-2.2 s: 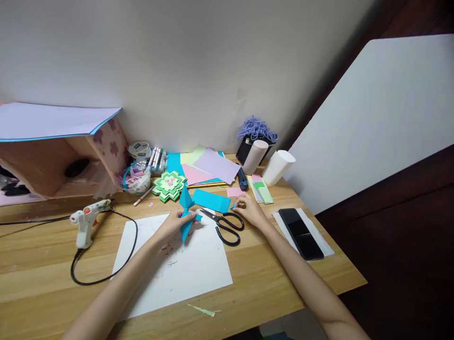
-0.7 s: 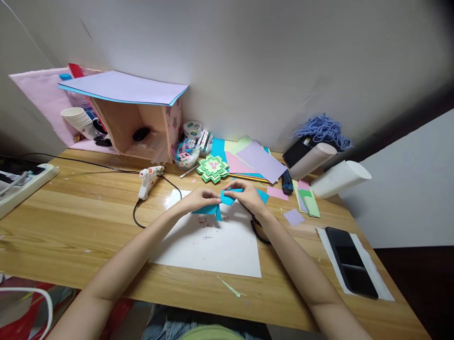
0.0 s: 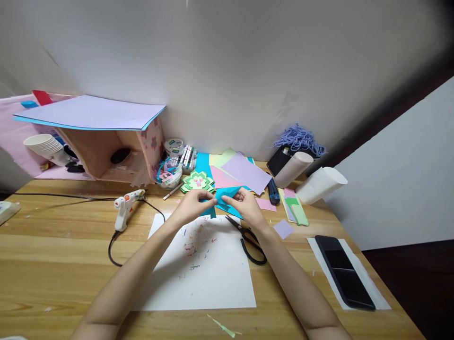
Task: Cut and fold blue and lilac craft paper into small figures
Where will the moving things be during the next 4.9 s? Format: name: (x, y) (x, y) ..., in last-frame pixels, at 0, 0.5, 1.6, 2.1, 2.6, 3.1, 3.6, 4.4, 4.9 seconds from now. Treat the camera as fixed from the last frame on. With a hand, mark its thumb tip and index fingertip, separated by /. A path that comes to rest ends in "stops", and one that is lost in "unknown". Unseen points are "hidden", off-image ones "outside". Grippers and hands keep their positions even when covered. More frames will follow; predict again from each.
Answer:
blue folded paper figure: (219, 200) (219, 202) (217, 225) (221, 195) (212, 195) (217, 198) stops
left hand: (219, 200)/(217, 204) (221, 201)/(219, 204) (215, 222)/(218, 222) (206, 181)/(218, 192) (215, 195)/(215, 194) (221, 199)/(220, 200) (221, 199)/(220, 202) (223, 199)/(222, 196) (222, 198)/(222, 195)
right hand: (222, 196)/(223, 192) (224, 193)/(222, 184) (231, 225)/(220, 233) (231, 202)/(231, 198) (222, 205)/(216, 209) (221, 208)/(221, 216) (223, 204)/(223, 213) (226, 200)/(240, 194) (227, 200)/(225, 200)

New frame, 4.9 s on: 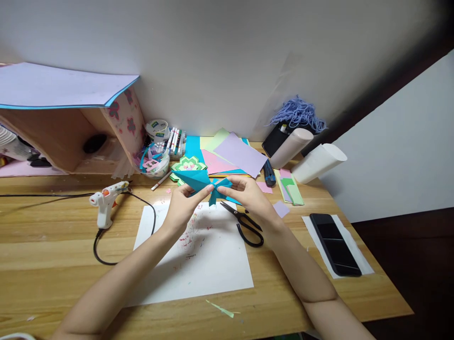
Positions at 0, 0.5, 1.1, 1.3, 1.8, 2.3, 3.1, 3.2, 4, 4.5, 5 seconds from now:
blue folded paper figure: (210, 185) (210, 185) (209, 188) (209, 188) (208, 187) (207, 187) (210, 188) (216, 182) (213, 189) (208, 195) (210, 187)
left hand: (213, 187)/(214, 183) (213, 188)/(214, 183) (214, 189)/(211, 192) (213, 189)/(210, 189) (211, 187)/(207, 186) (210, 187)/(205, 191) (214, 193)/(212, 186) (207, 182)/(203, 173) (215, 195)/(212, 199) (213, 197)/(211, 196) (210, 189)/(204, 180)
right hand: (219, 188)/(217, 189) (216, 187)/(216, 190) (218, 188)/(219, 187) (219, 189)/(218, 187) (216, 192)/(222, 198) (215, 192)/(216, 201) (217, 188)/(219, 192) (221, 180)/(223, 182) (218, 180)/(217, 171) (226, 189)/(213, 186) (220, 199)/(209, 192)

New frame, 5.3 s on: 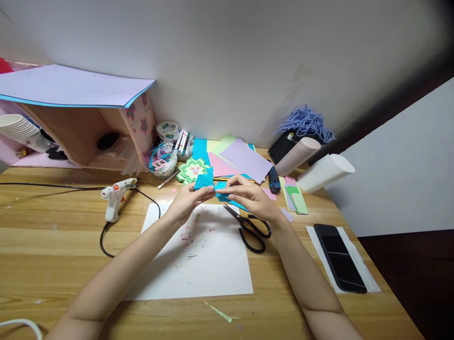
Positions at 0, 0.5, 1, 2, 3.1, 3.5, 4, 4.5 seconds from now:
left hand: (214, 188)/(212, 189) (217, 188)/(216, 186) (220, 192)/(215, 183) (221, 191)/(212, 181) (217, 189)/(207, 177) stops
right hand: (228, 197)/(217, 191) (223, 191)/(223, 194) (223, 193)/(225, 197) (220, 189)/(222, 192) (220, 191)/(216, 189) (220, 191)/(218, 191) (220, 191)/(219, 192) (223, 188)/(221, 193)

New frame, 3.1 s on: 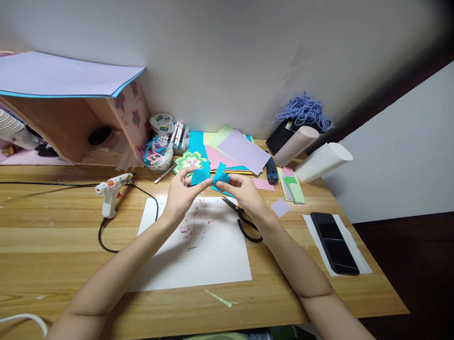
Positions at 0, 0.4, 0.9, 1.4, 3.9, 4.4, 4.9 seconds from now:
blue folded paper figure: (211, 176) (212, 177) (210, 178) (209, 180) hidden (200, 142) (200, 142)

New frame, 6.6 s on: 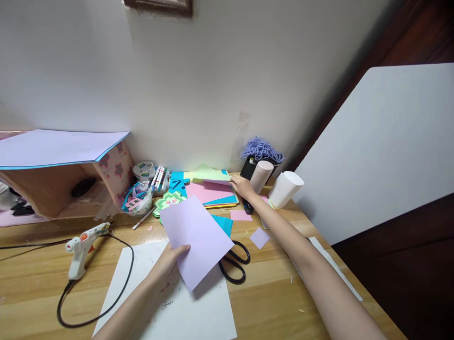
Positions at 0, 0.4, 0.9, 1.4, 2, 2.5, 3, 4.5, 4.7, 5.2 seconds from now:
large lilac paper sheet: (196, 240) (193, 235) (178, 204) (211, 179) (215, 186) stops
smaller lilac paper sheet: (219, 184) (221, 176) (226, 193) (235, 209) (253, 241) (195, 244) (185, 249) (187, 252) stops
black scissors: (233, 260) (233, 260) (233, 260) (233, 260) (233, 260) (229, 263) (241, 235) (244, 230) stops
light green paper sheet: (211, 174) (203, 169) (208, 171) stops
left hand: (191, 244)/(188, 233) (188, 240)/(187, 232) (179, 213)/(175, 204) (209, 174)/(211, 175) (239, 215)/(243, 216) (191, 223)/(190, 226) (171, 227)/(175, 232) (179, 260)/(183, 242) (179, 260)/(184, 241) (180, 263)/(187, 245)
right hand: (230, 183)/(229, 184) (235, 179)/(234, 179) (235, 189)/(235, 191) (238, 199)/(236, 200) (262, 210)/(263, 210) (231, 252)/(231, 242) (246, 242)/(245, 237) (197, 255)/(184, 242) stops

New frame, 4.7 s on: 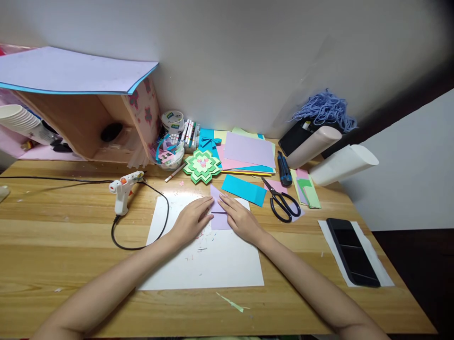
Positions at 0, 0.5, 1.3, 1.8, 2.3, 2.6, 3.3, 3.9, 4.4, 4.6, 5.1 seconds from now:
smaller lilac paper sheet: (219, 210) (218, 210) (227, 212) (224, 183) (226, 178) (227, 181) (228, 187) (226, 196) (210, 198) (210, 186) (223, 187)
left hand: (212, 216)/(216, 200) (213, 218)/(219, 204) (212, 220)/(219, 208) (230, 170)/(223, 177) (228, 168)/(229, 174) (227, 169)/(226, 177) (229, 168)/(224, 178) (226, 167)/(222, 177) (224, 155)/(215, 166) (210, 142)/(202, 153) (212, 162)/(216, 157)
right hand: (229, 214)/(216, 201) (229, 216)/(216, 201) (215, 195)/(216, 192) (235, 166)/(233, 165) (243, 160)/(246, 166) (249, 154)/(244, 159) (257, 152)/(251, 157) (236, 168)/(228, 170) (218, 185)/(220, 196) (221, 182)/(222, 192) (232, 176)/(230, 180)

